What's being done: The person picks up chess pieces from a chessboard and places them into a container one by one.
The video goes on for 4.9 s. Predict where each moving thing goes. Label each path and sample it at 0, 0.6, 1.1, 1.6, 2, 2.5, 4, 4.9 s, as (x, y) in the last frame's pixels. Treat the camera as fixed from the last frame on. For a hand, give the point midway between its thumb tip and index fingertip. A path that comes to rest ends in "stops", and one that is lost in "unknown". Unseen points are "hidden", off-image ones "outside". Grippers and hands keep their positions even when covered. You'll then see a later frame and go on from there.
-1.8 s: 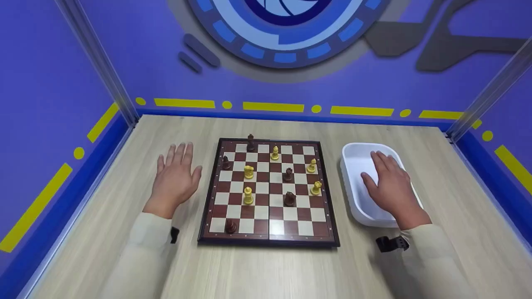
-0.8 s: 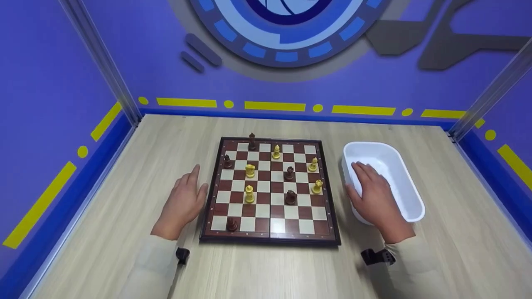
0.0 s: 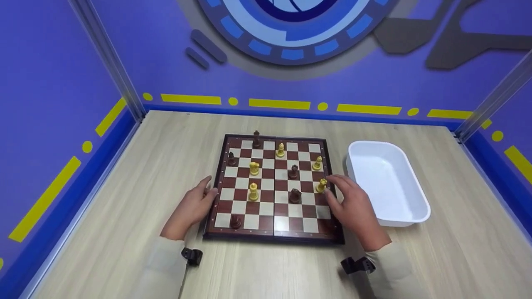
dark brown chess knight: (295, 196) (295, 196) (295, 196) (295, 196) (295, 196) (293, 197) (304, 187) (319, 178)
left hand: (216, 184) (218, 191) stops
right hand: (328, 186) (320, 187) (313, 188) (305, 191) (295, 193) (295, 194) (308, 185) (324, 174)

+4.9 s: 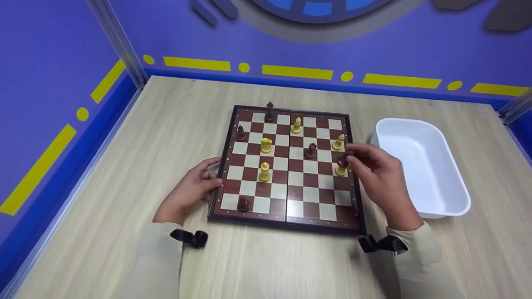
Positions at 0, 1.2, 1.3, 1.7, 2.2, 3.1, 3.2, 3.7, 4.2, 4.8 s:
dark brown chess knight: (343, 160) (384, 151) (388, 150) (398, 149) (403, 153) (405, 174) stops
right hand: (349, 156) (387, 145) (391, 144) (400, 144) (403, 148) (401, 153) (402, 153) (396, 153) (390, 152) (380, 154)

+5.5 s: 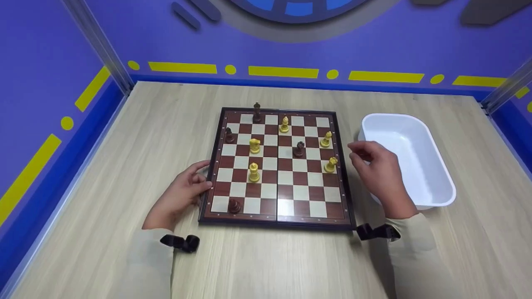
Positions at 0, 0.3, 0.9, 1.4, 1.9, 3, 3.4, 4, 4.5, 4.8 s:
cream chess rook: (331, 165) (331, 165) (331, 165) (330, 166) (330, 166) (343, 155) (350, 152) (361, 149) (371, 147) (375, 146)
right hand: (354, 153) (348, 155) (335, 161) (331, 164) (332, 163) (349, 151) (355, 149) (366, 146) (376, 144) (379, 143)

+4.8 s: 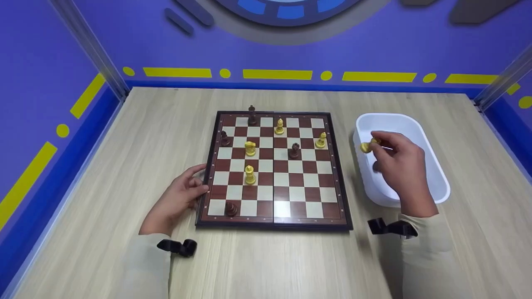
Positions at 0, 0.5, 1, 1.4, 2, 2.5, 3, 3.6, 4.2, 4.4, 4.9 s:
cream chess rook: (369, 145) (374, 147) (377, 149) (377, 151) (375, 155) (378, 173) stops
right hand: (373, 143) (377, 143) (379, 145) (380, 147) (378, 151) (380, 150) (379, 149) (371, 136) (347, 128) (342, 129) (333, 133)

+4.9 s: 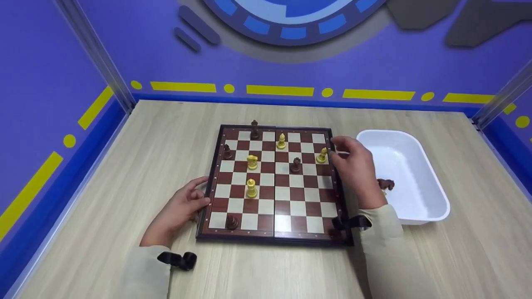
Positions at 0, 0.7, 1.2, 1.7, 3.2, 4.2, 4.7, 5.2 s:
cream chess bishop: (322, 156) (322, 156) (321, 157) (323, 158) (333, 153) (351, 148) (365, 148) (372, 148)
right hand: (334, 149) (326, 153) (326, 155) (327, 157) (337, 149) (356, 145) (370, 143) (378, 144)

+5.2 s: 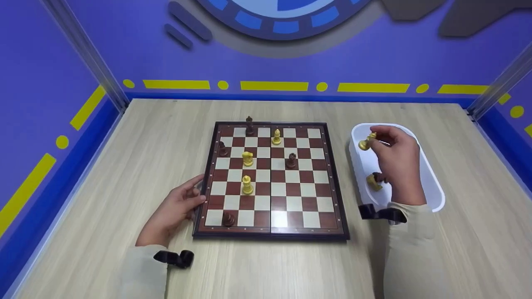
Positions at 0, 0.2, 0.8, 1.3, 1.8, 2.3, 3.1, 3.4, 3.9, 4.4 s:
cream chess bishop: (367, 142) (368, 143) (370, 145) (370, 148) (369, 152) (367, 156) (364, 155) (364, 155) hidden hidden
right hand: (372, 137) (374, 137) (376, 140) (375, 144) (373, 148) (372, 152) (369, 151) (364, 150) (359, 146) (336, 139)

